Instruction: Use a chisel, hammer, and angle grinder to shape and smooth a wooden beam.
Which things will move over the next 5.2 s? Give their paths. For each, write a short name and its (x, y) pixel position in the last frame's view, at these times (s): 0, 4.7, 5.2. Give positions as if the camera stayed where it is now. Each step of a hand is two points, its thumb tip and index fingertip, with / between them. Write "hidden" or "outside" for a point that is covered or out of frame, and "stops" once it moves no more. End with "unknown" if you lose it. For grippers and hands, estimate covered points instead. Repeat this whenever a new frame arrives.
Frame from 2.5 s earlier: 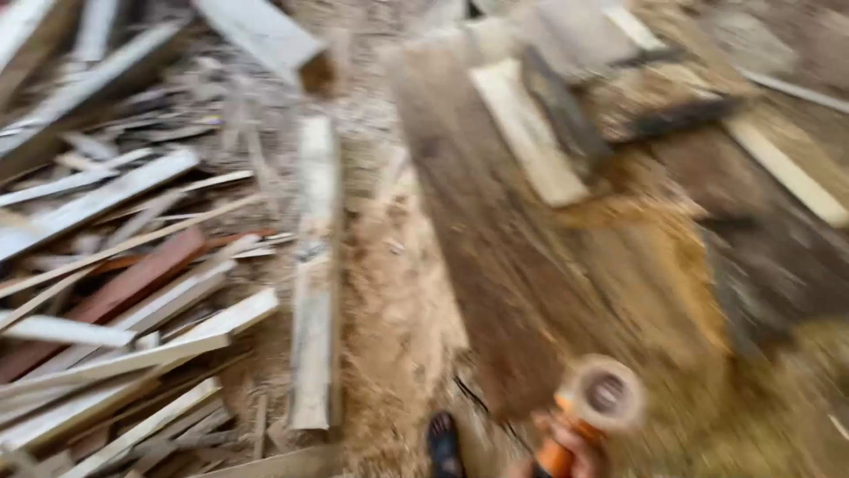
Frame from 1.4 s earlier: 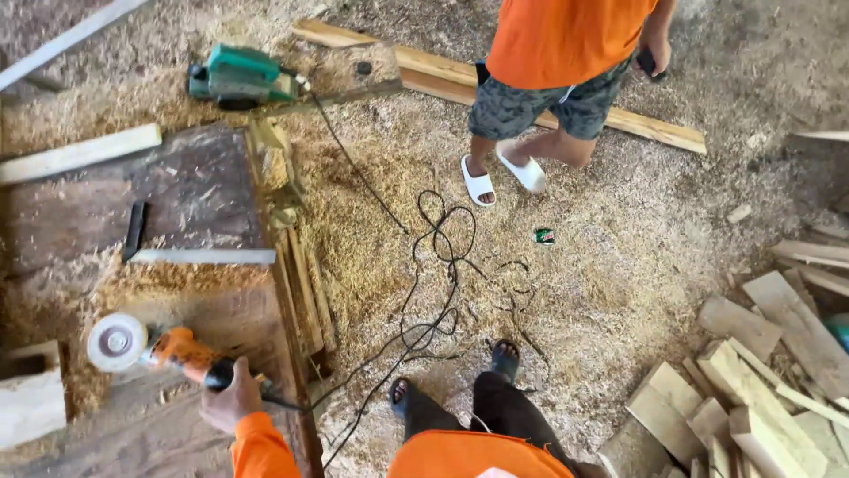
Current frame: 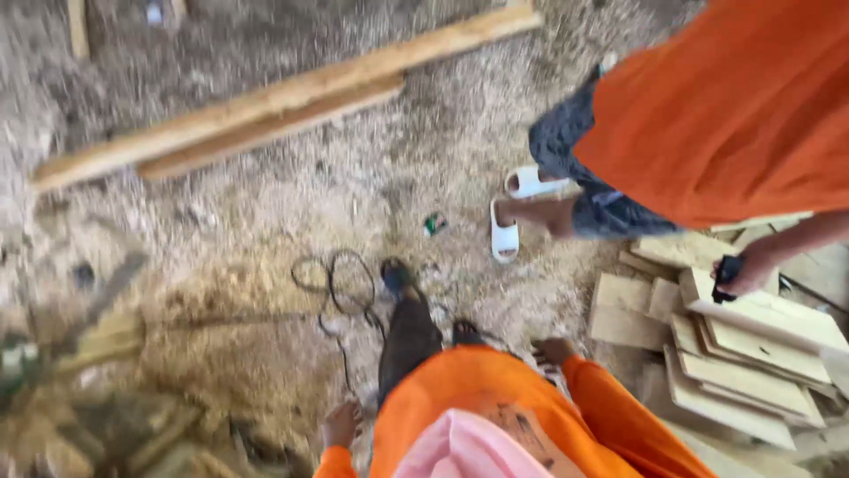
long notched wooden beam: (292, 96) (278, 354) outside
left hand: (349, 393)/(359, 390) (346, 232)/(352, 216) (394, 435)/(386, 392)

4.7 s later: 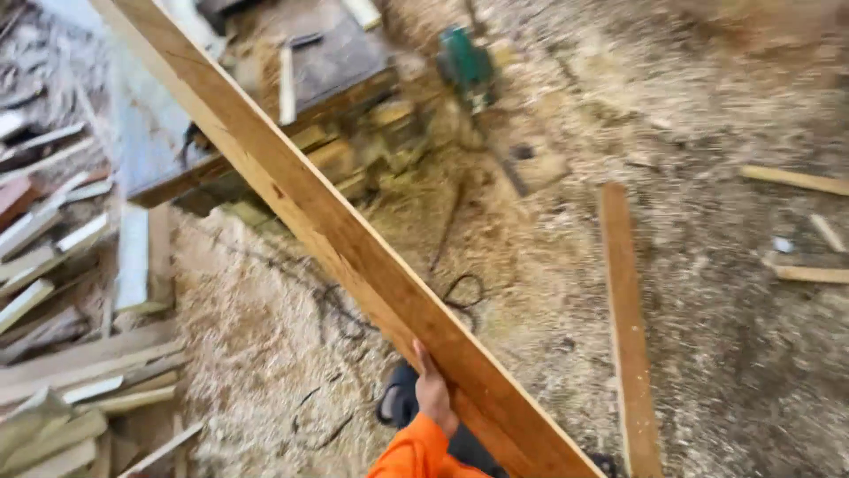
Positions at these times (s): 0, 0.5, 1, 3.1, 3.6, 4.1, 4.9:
long notched wooden beam: (348, 252) (187, 247) (200, 258) hidden hidden hidden hidden
left hand: (417, 353)/(441, 358) (243, 312)/(286, 315) (194, 266)/(235, 275) unknown

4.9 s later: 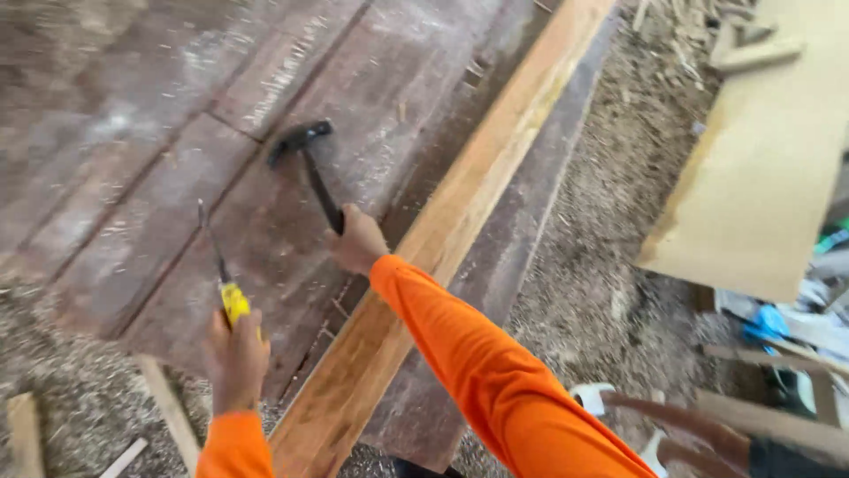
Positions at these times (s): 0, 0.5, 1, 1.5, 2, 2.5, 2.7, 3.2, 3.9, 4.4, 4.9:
yellow-handled chisel: (227, 281) outside outside outside outside outside outside outside outside outside outside
black claw hammer: (318, 179) outside outside outside outside outside outside outside outside outside outside
left hand: (254, 319)/(243, 327) outside outside outside unknown

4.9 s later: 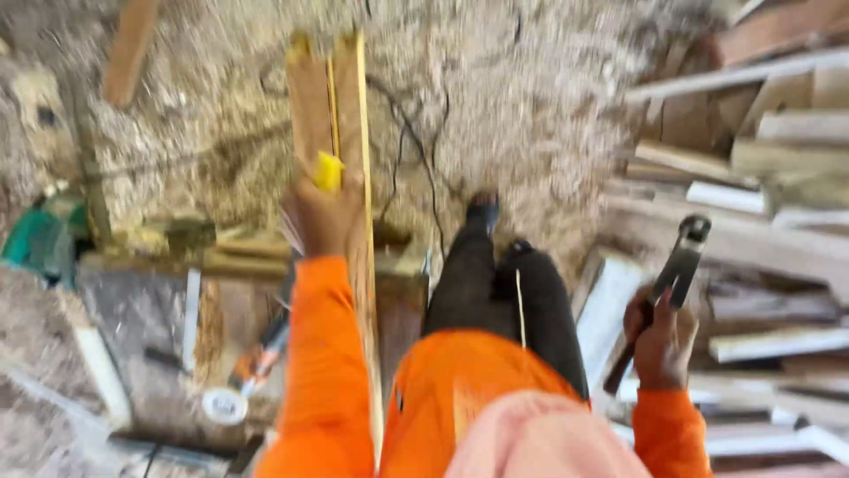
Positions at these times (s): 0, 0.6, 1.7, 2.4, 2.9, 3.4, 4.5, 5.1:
long notched wooden beam: (353, 272) (373, 314) (372, 193) stops
yellow-handled chisel: (318, 193) (351, 212) (445, 232) (486, 153) (467, 157) (460, 177) (472, 174) (475, 164)
black claw hammer: (665, 295) (674, 446) (556, 424) (638, 362) (611, 255) (585, 308) (632, 409) (577, 334)
left hand: (359, 178)/(316, 167) (380, 224)/(339, 227) (497, 247)/(487, 236) (544, 159)/(529, 152) (533, 151)/(521, 146) (517, 184)/(497, 184) (526, 183)/(509, 175) (512, 187)/(508, 174)
right hand: (673, 291)/(640, 302) (678, 446)/(648, 452) (561, 415)/(542, 412) (679, 353)/(648, 347) (634, 236)/(609, 251) (600, 296)/(573, 302) (672, 355)/(639, 357) (601, 323)/(567, 331)

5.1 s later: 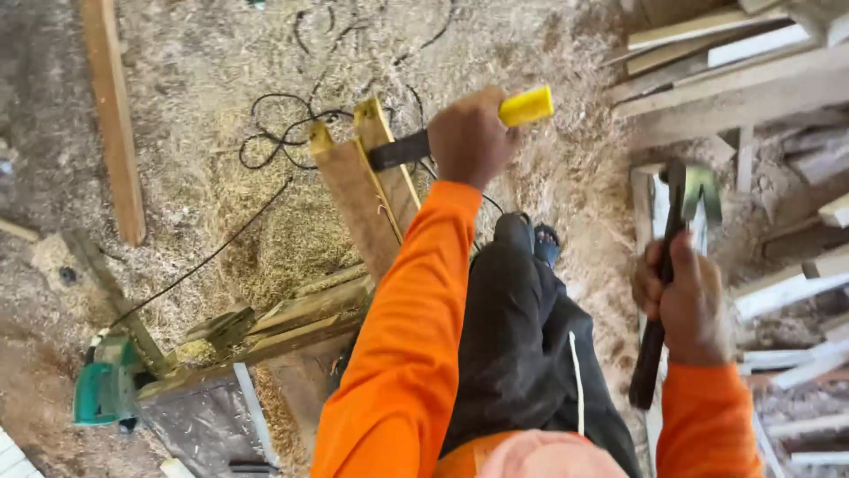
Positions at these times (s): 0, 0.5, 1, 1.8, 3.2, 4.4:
yellow-handled chisel: (460, 130) (465, 171) (462, 149) (468, 185) (463, 205) (402, 200)
black claw hammer: (667, 266) (688, 277) (693, 265) (700, 288) (698, 298) (671, 292)
left hand: (513, 135)/(502, 123) (530, 154)/(512, 162) (516, 128)/(492, 145) (527, 167)/(510, 172) (522, 175)/(501, 196) (452, 183)/(443, 207)
right hand: (691, 240)/(652, 268) (714, 255)/(670, 284) (667, 234)/(656, 257) (727, 262)/(681, 290) (723, 274)/(680, 304) (644, 291)/(648, 304)

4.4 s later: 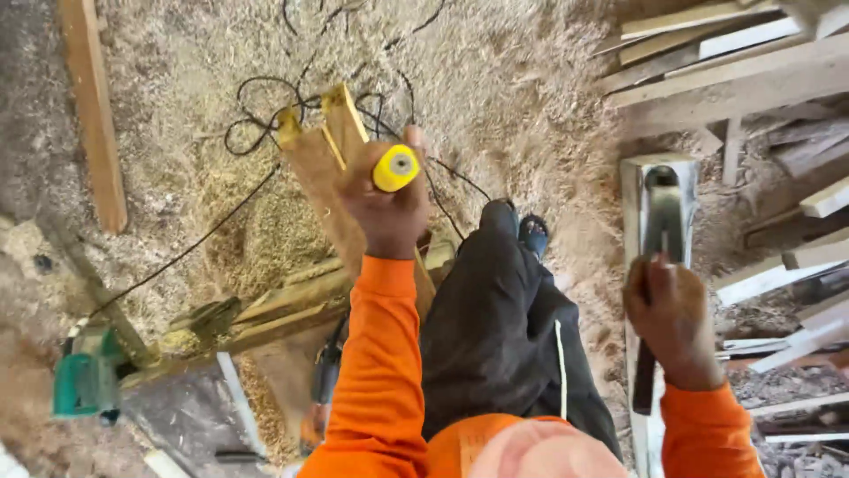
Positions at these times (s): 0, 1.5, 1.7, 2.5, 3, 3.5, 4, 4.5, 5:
yellow-handled chisel: (391, 173) (462, 219) (461, 222) (335, 246) (323, 212) (196, 149) (451, 157) (442, 142) (440, 146)
black claw hammer: (657, 272) (733, 292) (756, 335) (666, 315) (654, 325) (654, 325) (658, 305) (651, 195) (561, 185)
left hand: (443, 156)/(433, 181) (515, 193)/(498, 205) (515, 200)/(500, 207) (392, 207)/(351, 206) (348, 190)/(338, 198) (242, 141)/(219, 139) (500, 149)/(486, 139) (494, 135)/(477, 128) (486, 144)/(474, 142)
right hand: (631, 270)/(634, 284) (767, 277)/(713, 298) (820, 286)/(760, 304) (675, 288)/(646, 317) (658, 295)/(633, 328) (659, 297)/(632, 332) (674, 275)/(641, 306) (671, 180)/(650, 204) (558, 176)/(562, 198)

